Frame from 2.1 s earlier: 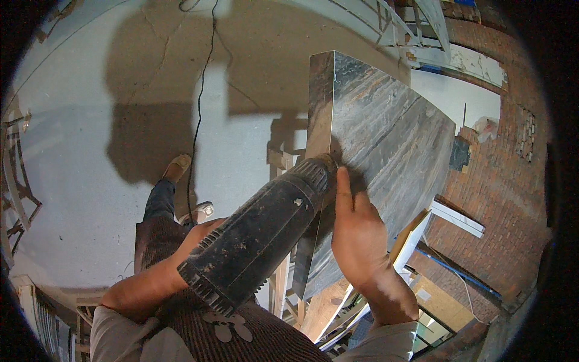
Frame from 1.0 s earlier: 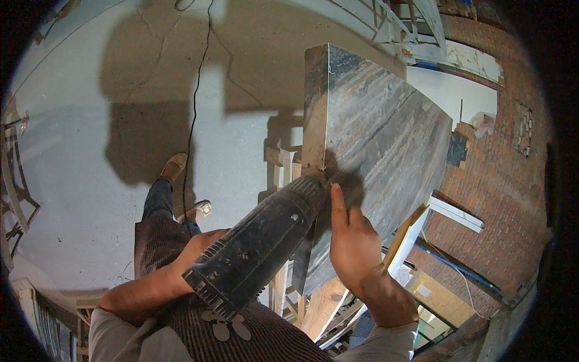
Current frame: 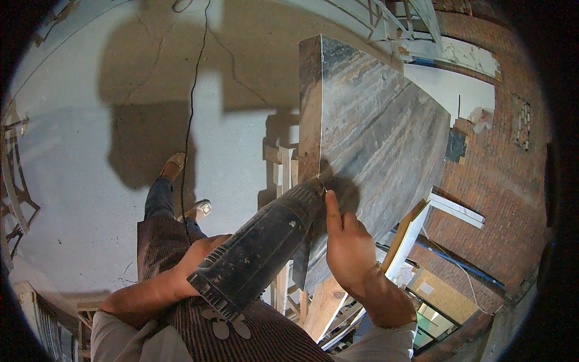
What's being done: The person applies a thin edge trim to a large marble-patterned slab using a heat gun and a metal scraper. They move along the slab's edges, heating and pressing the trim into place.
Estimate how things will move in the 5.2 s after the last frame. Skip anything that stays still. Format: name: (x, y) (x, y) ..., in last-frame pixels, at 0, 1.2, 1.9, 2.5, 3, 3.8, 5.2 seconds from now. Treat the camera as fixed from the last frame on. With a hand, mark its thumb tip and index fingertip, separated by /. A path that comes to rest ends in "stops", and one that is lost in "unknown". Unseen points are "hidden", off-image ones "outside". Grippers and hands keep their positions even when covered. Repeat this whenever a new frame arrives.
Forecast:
dark blue heat gun: (256, 249) (259, 261) (237, 258) (189, 240) (201, 124) (217, 93) (181, 95)
thin metal scraper: (325, 189) (325, 203) (323, 255) (298, 266) (271, 176) (282, 173) (275, 229)
left hand: (242, 276)/(246, 247) (246, 291)/(247, 261) (225, 278)/(227, 257) (195, 273)/(200, 252) (164, 156)/(170, 153) (171, 121)/(165, 121) (136, 118)/(144, 124)
right hand: (336, 236)/(335, 193) (339, 246)/(335, 208) (326, 264)/(327, 259) (298, 278)/(296, 276) (266, 187)/(253, 187) (272, 185)/(263, 180) (273, 236)/(265, 234)

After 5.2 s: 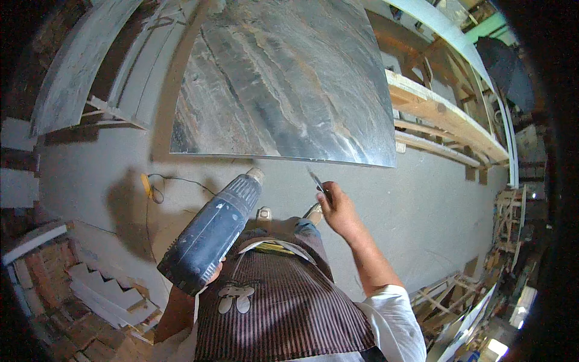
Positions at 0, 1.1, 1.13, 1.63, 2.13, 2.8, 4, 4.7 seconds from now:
dark blue heat gun: (211, 233) (239, 237) (238, 236) (230, 214) (224, 217) (214, 217) (210, 222) (192, 220)
thin metal scraper: (319, 185) (372, 157) (384, 160) (323, 173) (411, 196) (362, 294) (279, 176) (279, 192)
left hand: (217, 260)/(222, 256) (242, 251)/(243, 244) (241, 251)/(242, 244) (231, 245)/(231, 238) (231, 247)/(231, 246) (221, 246)/(220, 241) (218, 252)/(217, 245) (210, 251)/(208, 245)
right hand: (321, 191)/(322, 192) (391, 164)/(389, 162) (403, 166)/(404, 166) (328, 183)/(330, 179) (401, 199)/(395, 199) (362, 294)/(359, 292) (277, 188)/(279, 193) (283, 203)/(282, 208)

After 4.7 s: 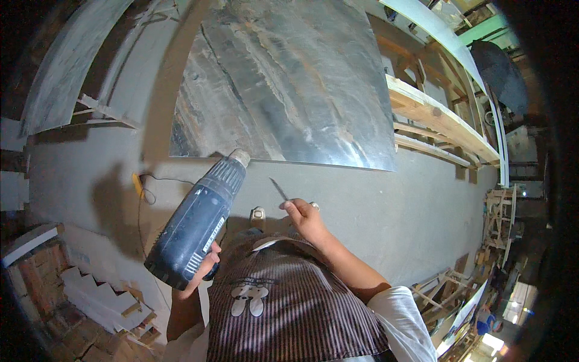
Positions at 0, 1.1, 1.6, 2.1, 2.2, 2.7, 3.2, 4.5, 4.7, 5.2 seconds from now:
dark blue heat gun: (197, 222) (227, 225) (226, 226) (227, 226) (228, 227) (228, 228) (231, 225) (243, 226) stops
thin metal scraper: (281, 193) (293, 182) (290, 182) (291, 182) (291, 182) (292, 183) (292, 181) (300, 182) (303, 180) (305, 180)
left hand: (216, 253)/(214, 247) (236, 256)/(233, 250) (231, 252)/(232, 241) (228, 253)/(233, 243) (228, 254)/(233, 243) (235, 256)/(233, 246) (238, 256)/(241, 246) (246, 251)/(246, 247) (248, 247)/(246, 243) (249, 245)/(248, 245)
right hand: (286, 203)/(284, 208) (297, 195)/(297, 182) (293, 194)/(294, 179) (293, 193)/(294, 179) (293, 193)/(294, 179) (294, 193)/(295, 179) (297, 191)/(296, 178) (305, 194)/(304, 181) (308, 195)/(308, 180) (311, 195)/(310, 181)

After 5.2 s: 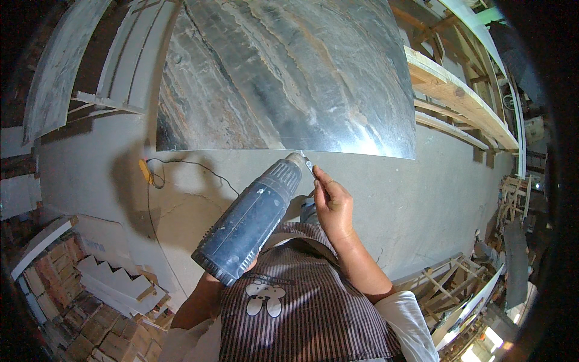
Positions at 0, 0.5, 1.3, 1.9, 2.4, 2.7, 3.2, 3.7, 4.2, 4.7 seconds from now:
dark blue heat gun: (248, 219) (252, 220) (261, 221) (276, 222) (283, 224) (286, 225) (301, 226) (311, 225) (318, 226) (324, 226)
thin metal scraper: (311, 167) (314, 167) (322, 168) (335, 168) (338, 167) (339, 168) (354, 168) (363, 169) (369, 169) (373, 169)
left hand: (251, 239)/(249, 239) (240, 231)/(234, 233) (246, 230)/(242, 230) (254, 226)/(261, 233) (265, 230)/(275, 239) (272, 232)/(283, 242) (290, 233)/(299, 241) (306, 232)/(313, 240) (316, 233)/(320, 239) (324, 233)/(326, 238)
right hand: (318, 185)/(317, 169) (321, 185)/(321, 169) (327, 185)/(328, 170) (340, 185)/(341, 171) (345, 184)/(345, 170) (346, 184)/(346, 170) (360, 184)/(360, 171) (369, 184)/(369, 173) (374, 185)/(374, 172) (379, 185)/(378, 173)

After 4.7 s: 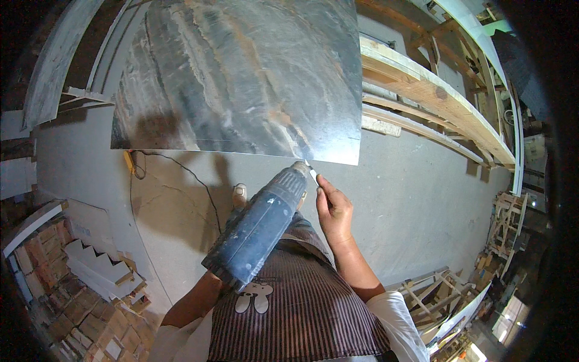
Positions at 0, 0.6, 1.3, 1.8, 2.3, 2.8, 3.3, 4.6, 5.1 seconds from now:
dark blue heat gun: (256, 228) (264, 228) (272, 228) (273, 229) (277, 228) (284, 229) (305, 228) (200, 247) (292, 243)
thin metal scraper: (314, 174) (321, 175) (331, 177) (334, 178) (337, 177) (341, 177) (368, 178) (248, 173) (364, 151)
left hand: (255, 236)/(259, 241) (268, 237)/(269, 241) (272, 241)/(273, 243) (274, 242)/(274, 243) (278, 244)/(278, 243) (280, 248)/(280, 246) (292, 246)/(292, 243) (226, 265)/(222, 258) (306, 270)/(308, 253)
right hand: (320, 191)/(320, 179) (328, 191)/(328, 179) (335, 192)/(335, 180) (340, 193)/(340, 181) (344, 191)/(343, 181) (348, 193)/(348, 182) (373, 192)/(373, 182) (255, 185)/(255, 193) (376, 163)/(369, 155)

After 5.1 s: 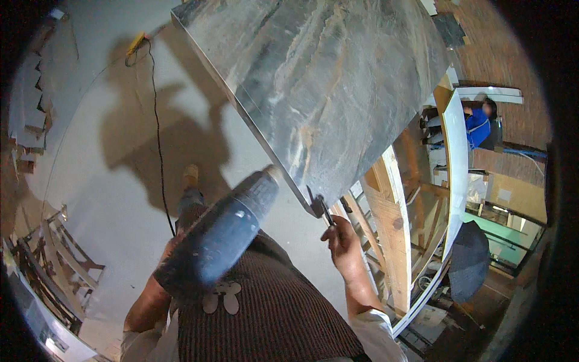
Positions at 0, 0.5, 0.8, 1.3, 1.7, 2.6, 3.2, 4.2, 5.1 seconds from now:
dark blue heat gun: (219, 234) (267, 265) (270, 265) (272, 263) (274, 263) (266, 265) (123, 210) hidden outside
thin metal scraper: (327, 214) (328, 215) (324, 209) (326, 206) (326, 207) (337, 236) (273, 207) (199, 30) (180, 18)
left hand: (216, 268)/(225, 255) (258, 284)/(264, 271) (266, 286)/(266, 261) (264, 279)/(266, 258) (265, 276)/(269, 258) (261, 284)/(260, 261) (150, 238)/(137, 219) outside outside
right hand: (329, 228)/(327, 219) (335, 228)/(335, 214) (333, 222)/(330, 208) (335, 220)/(333, 206) (337, 222)/(332, 207) (351, 246)/(348, 242) (284, 219)/(289, 212) (204, 39)/(209, 45) (170, 16)/(168, 18)

